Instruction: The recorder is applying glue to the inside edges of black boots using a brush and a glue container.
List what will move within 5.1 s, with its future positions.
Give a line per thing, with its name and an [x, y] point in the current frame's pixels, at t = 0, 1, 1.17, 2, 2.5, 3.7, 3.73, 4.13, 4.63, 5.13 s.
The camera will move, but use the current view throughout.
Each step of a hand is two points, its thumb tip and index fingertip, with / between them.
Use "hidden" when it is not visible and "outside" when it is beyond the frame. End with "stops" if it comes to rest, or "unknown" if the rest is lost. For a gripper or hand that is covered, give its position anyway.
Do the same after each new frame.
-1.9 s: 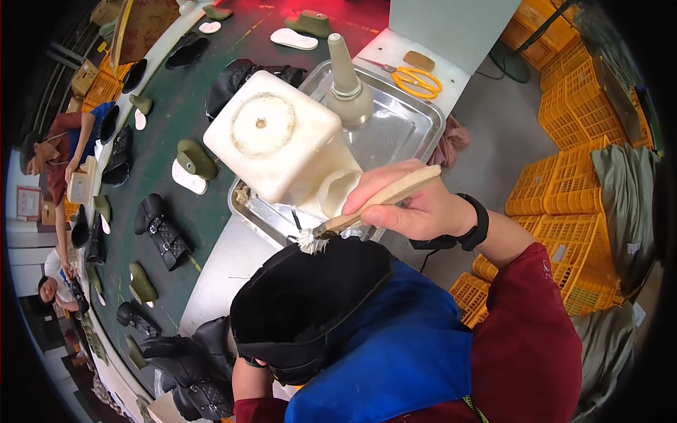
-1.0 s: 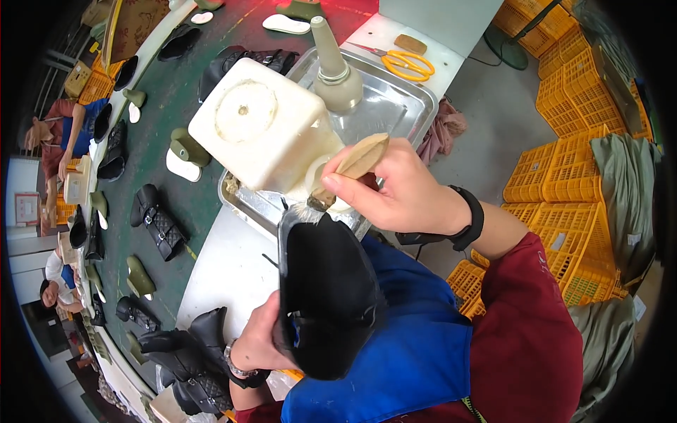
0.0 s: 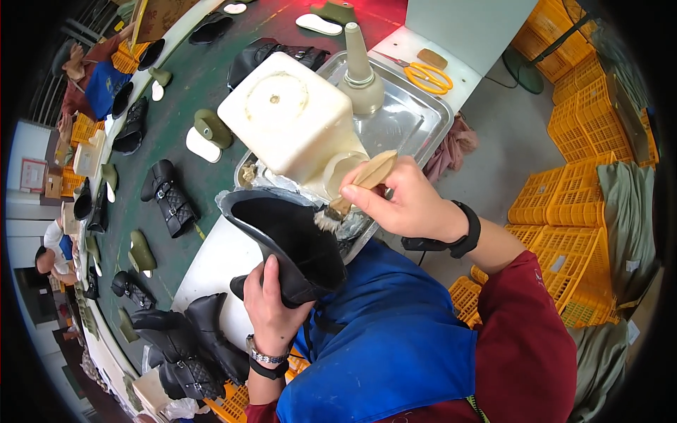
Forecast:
wooden-handled glue brush: [358, 188] [333, 211] [332, 201] [306, 242] [309, 276] [378, 173] [380, 167] [310, 266] [328, 263] [333, 253]
black buckled boot: [286, 245] [263, 248] [262, 251] [219, 264] [220, 268] [262, 329] [264, 329] [298, 327] [296, 323] [294, 321]
left hand: [307, 294]/[272, 255] [291, 287]/[240, 260] [294, 289]/[242, 261] [258, 280]/[224, 280] [252, 288]/[227, 286] [279, 328]/[270, 285] [284, 328]/[273, 286] [334, 305]/[309, 260] [318, 309]/[297, 273] [318, 310]/[296, 275]
right hand: [349, 192]/[347, 190] [328, 211]/[324, 212] [324, 205]/[322, 203] [305, 239]/[300, 242] [305, 281]/[301, 271] [376, 163]/[376, 165] [378, 158]/[376, 161] [310, 271]/[293, 262] [326, 271]/[314, 263] [331, 264]/[322, 257]

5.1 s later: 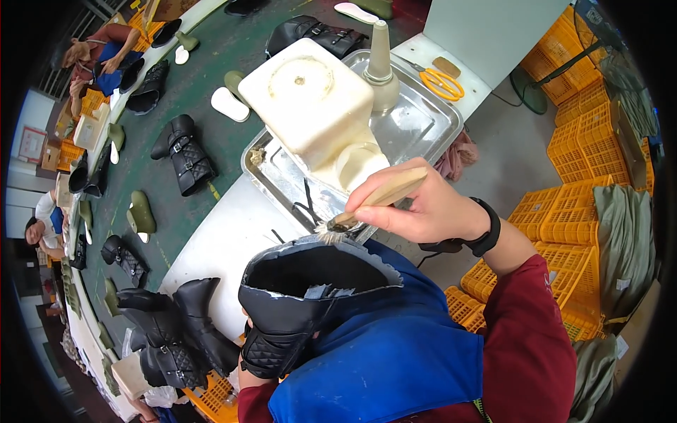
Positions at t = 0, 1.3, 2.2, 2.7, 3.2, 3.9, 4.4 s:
wooden-handled glue brush: [370, 203] [380, 188] [383, 153] [364, 150] stops
black buckled boot: [301, 296] [192, 249] [220, 238] [195, 260] [189, 292] [160, 324] [154, 344]
left hand: [329, 285]/[308, 247] [245, 275]/[202, 255] [267, 274]/[194, 252] [234, 281]/[174, 266] [220, 336]/[167, 332] [214, 373]/[207, 364] [198, 382]/[182, 365]
right hand: [362, 220]/[352, 214] [378, 179]/[362, 184] [375, 157]/[380, 153] [375, 195]/[379, 196] [271, 320]/[256, 302] [363, 303]/[337, 275] unknown

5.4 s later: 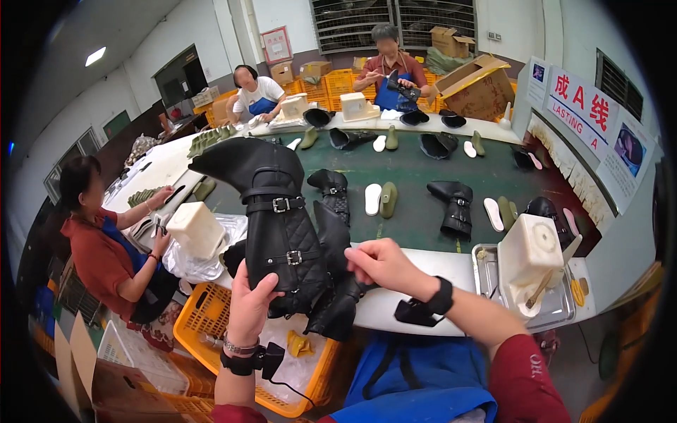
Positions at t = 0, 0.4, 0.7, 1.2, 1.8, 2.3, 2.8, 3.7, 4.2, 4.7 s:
black buckled boot: [275, 222] [286, 194] [272, 189] [240, 154] [230, 191] [236, 196] stops
black buckled boot: [344, 301] [344, 301] [344, 301] [344, 301] [344, 301] [344, 301] [344, 301] [375, 302] [381, 310] [387, 310]
black buckled boot: [330, 249] [330, 249] [330, 249] [330, 249] [330, 249] [330, 249] [330, 249] [332, 268] [340, 264] [352, 281]
left hand: [270, 278]/[263, 255] [286, 250]/[261, 224] [300, 241]/[270, 213] [249, 186]/[243, 184] [237, 200]/[220, 199] [229, 202]/[215, 188] [332, 302]/[333, 266] [321, 293]/[303, 259] [337, 282]/[318, 259] [352, 304]/[331, 271]
right hand: [340, 267]/[337, 266] [311, 246]/[308, 232] [294, 248]/[298, 218] [345, 234]/[343, 222] [377, 272]/[376, 255] [375, 273]/[373, 256] [390, 269]/[389, 258] [414, 293]/[422, 289] [427, 289]/[434, 290] [427, 286]/[434, 285]

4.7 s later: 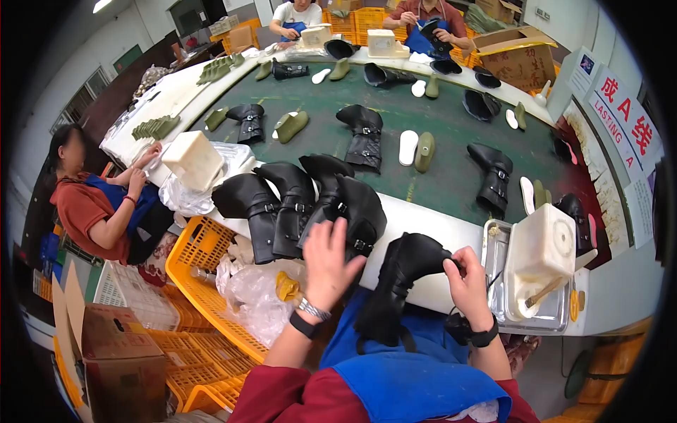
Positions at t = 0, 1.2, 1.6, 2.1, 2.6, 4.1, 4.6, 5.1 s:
wooden-handled glue brush: [544, 292] [544, 292] [544, 292] [544, 292] [544, 292] [544, 292] [544, 292] [555, 310]
black buckled boot: [400, 280] [495, 269] [489, 285] [448, 264] [452, 243] [422, 251] [443, 280] [465, 302]
left hand: [362, 262]/[344, 221] [474, 316]/[482, 261] [465, 319]/[481, 268] [445, 298]/[455, 267] [462, 278]/[468, 251] [409, 308]/[428, 274] [420, 316]/[444, 283] [453, 312]/[481, 286]
right hand: [448, 263]/[456, 263] [486, 300]/[495, 298] [523, 293]/[523, 285] [564, 306]/[561, 302] [574, 345]/[571, 344] [521, 304]/[521, 297] [546, 303]/[552, 297] [555, 305]/[554, 306]

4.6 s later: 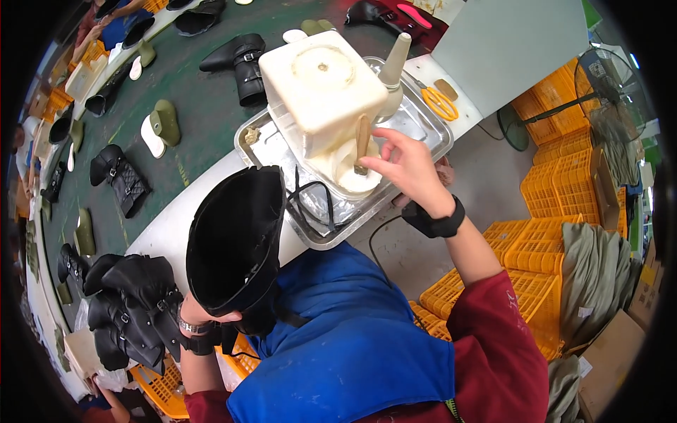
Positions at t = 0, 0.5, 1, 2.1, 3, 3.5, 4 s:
wooden-handled glue brush: [363, 145] [398, 147] [423, 134] [413, 143] [394, 151] [395, 162] [378, 155]
black buckled boot: [238, 249] [272, 253] [296, 236] [320, 257] [301, 219] [273, 206] [274, 214]
left hand: [236, 326]/[229, 267] [236, 319]/[249, 245] [281, 306]/[301, 219] [285, 320]/[294, 239] [289, 275]/[280, 229] [281, 260]/[253, 210] [281, 268]/[254, 219]
right hand: [366, 160]/[373, 140] [385, 148]/[387, 148] [416, 137]/[408, 136] [383, 162]/[378, 156] [367, 164]/[369, 161] [371, 167]/[369, 168] [349, 159]/[350, 156]

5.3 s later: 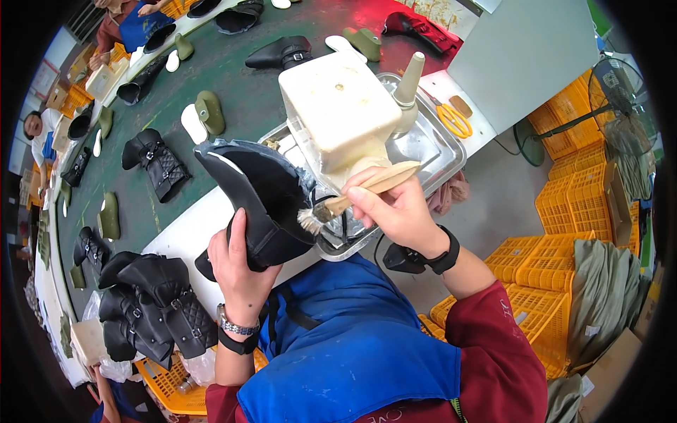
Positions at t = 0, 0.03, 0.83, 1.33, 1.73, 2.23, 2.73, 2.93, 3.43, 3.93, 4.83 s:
wooden-handled glue brush: [360, 195] [360, 191] [364, 189] [343, 215] [347, 197] [411, 149] [390, 186] [402, 176] [427, 145] [367, 211] [365, 210]
black buckled boot: [259, 206] [259, 206] [248, 207] [234, 201] [245, 206] [218, 212] [221, 224] [235, 235] [318, 277] [336, 288] [331, 296]
left hand: [272, 255]/[242, 212] [272, 255]/[242, 212] [264, 255]/[228, 217] [247, 245]/[217, 215] [256, 253]/[230, 220] [232, 253]/[202, 207] [202, 263]/[212, 214] [197, 274]/[224, 206] [259, 284]/[309, 253] [279, 283]/[321, 275] [275, 304]/[317, 270]
right hand: [354, 190]/[345, 191] [352, 190]/[343, 192] [348, 192]/[343, 185] [330, 227]/[328, 228] [334, 204]/[331, 197] [407, 145]/[400, 143] [383, 193]/[385, 190] [394, 183]/[395, 183] [427, 138]/[411, 143] [358, 230]/[356, 219] [353, 241]/[351, 226]

